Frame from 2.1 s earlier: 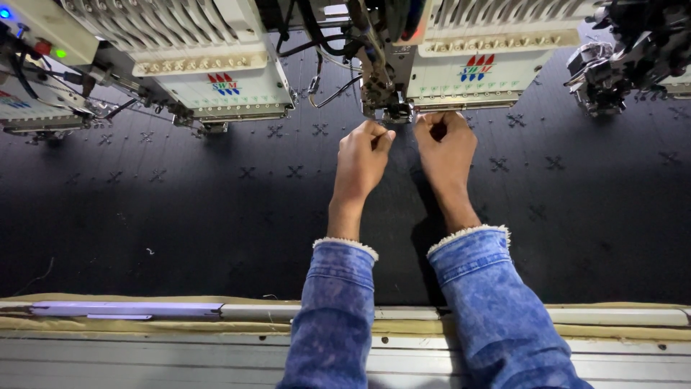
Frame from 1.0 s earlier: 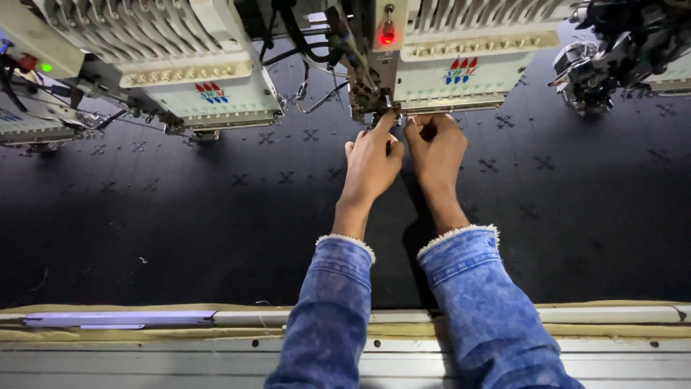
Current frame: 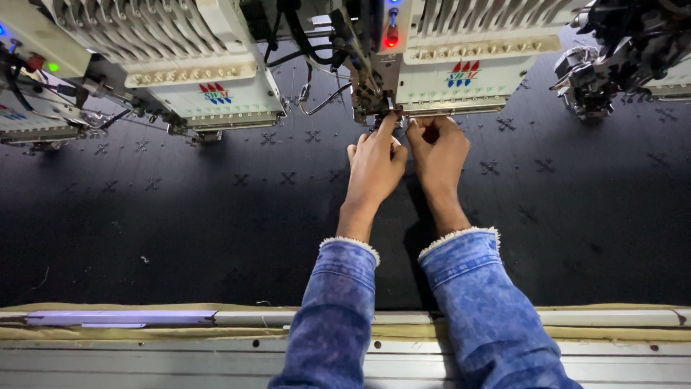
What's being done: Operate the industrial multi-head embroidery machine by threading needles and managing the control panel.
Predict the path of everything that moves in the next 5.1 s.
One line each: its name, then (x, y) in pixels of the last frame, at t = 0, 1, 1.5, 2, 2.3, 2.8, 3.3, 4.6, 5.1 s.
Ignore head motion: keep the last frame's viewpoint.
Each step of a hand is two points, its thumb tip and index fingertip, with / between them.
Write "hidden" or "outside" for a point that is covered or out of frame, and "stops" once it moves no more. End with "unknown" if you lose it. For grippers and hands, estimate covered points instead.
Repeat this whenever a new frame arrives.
thin dark embroidery thread: (407, 122) (409, 121) (413, 124) (414, 126) (409, 127) (409, 129) (409, 137) (426, 160) (410, 125)
left hand: (397, 150)/(398, 114) (405, 125)/(398, 128) (391, 136)/(390, 136) (338, 154)/(348, 159) (375, 172)/(368, 168) (381, 144)/(383, 153) (401, 153)/(406, 157) (444, 190)/(450, 198) (412, 166)/(418, 171)
right hand: (411, 125)/(417, 128) (420, 122)/(421, 127) (440, 137)/(421, 129) (433, 148)/(420, 128) (429, 149)/(414, 130) (429, 140)/(414, 128) (428, 144)/(414, 128) (419, 142)/(418, 155) (420, 116)/(412, 118)

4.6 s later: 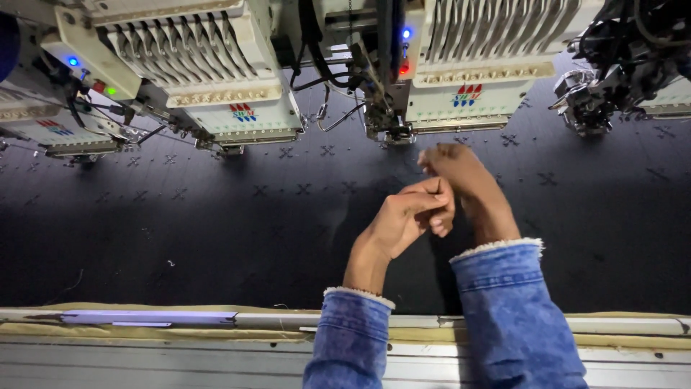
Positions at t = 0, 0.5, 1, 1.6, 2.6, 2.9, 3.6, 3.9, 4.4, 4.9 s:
thin dark embroidery thread: (430, 171) (415, 139) hidden hidden hidden hidden hidden hidden hidden hidden
left hand: (446, 197)/(451, 205) (416, 176)/(422, 180) (454, 221)/(409, 184) (447, 258)/(411, 200) (409, 215)/(397, 210) (410, 285)/(411, 275) unknown
right hand: (423, 155)/(423, 167) (424, 131)/(417, 132) (454, 163)/(451, 163) (471, 188)/(462, 164) (410, 234)/(410, 209) (430, 318)/(421, 309) unknown

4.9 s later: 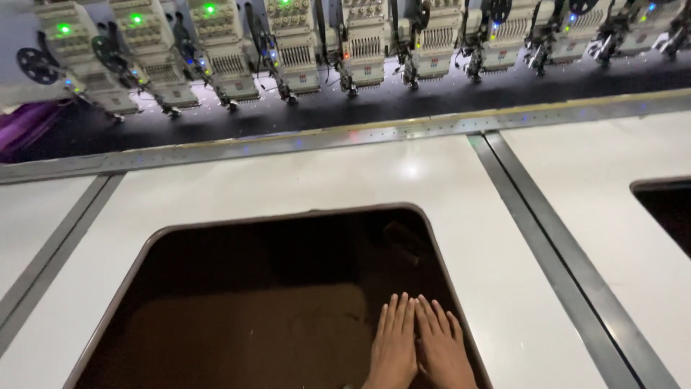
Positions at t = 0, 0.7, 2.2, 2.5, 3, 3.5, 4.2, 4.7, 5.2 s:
left hand: (410, 336)/(413, 300) outside outside outside outside outside outside outside outside
right hand: (419, 343)/(417, 303) outside outside outside outside outside outside outside outside

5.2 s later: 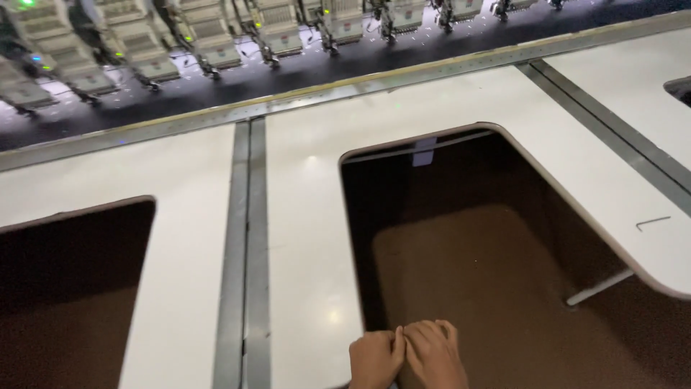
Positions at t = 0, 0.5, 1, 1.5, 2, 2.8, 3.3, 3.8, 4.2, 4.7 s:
left hand: (399, 329)/(393, 351) (423, 180)/(422, 185) (398, 93)/(399, 98) (360, 67)/(360, 65) (359, 49)/(361, 54) (321, 32)/(322, 39) (323, 50)/(326, 58) (328, 64)/(329, 70) stops
right hand: (406, 339)/(403, 334) (429, 181)/(424, 177) (401, 94)/(400, 92) (370, 66)/(371, 66) (368, 68)/(367, 70) (354, 52)/(354, 55) (353, 38)/(353, 38) (329, 5)/outside stops

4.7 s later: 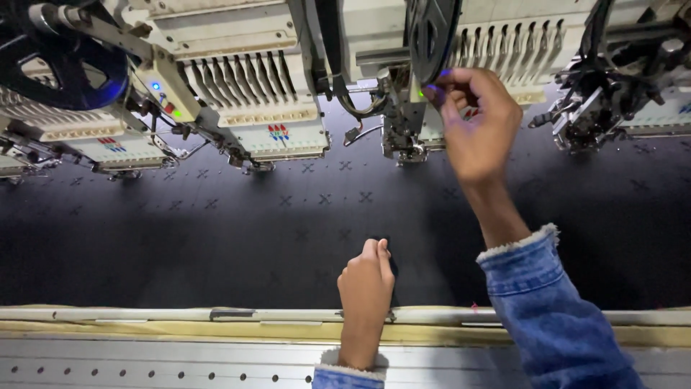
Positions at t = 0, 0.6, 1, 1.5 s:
left hand: (383, 247)/(382, 264) (378, 244)/(379, 261) (386, 247)/(386, 259) (395, 253)/(392, 261)
right hand: (446, 95)/(439, 79) (445, 92)/(434, 83) (403, 236)/(410, 219) (409, 249)/(407, 233)

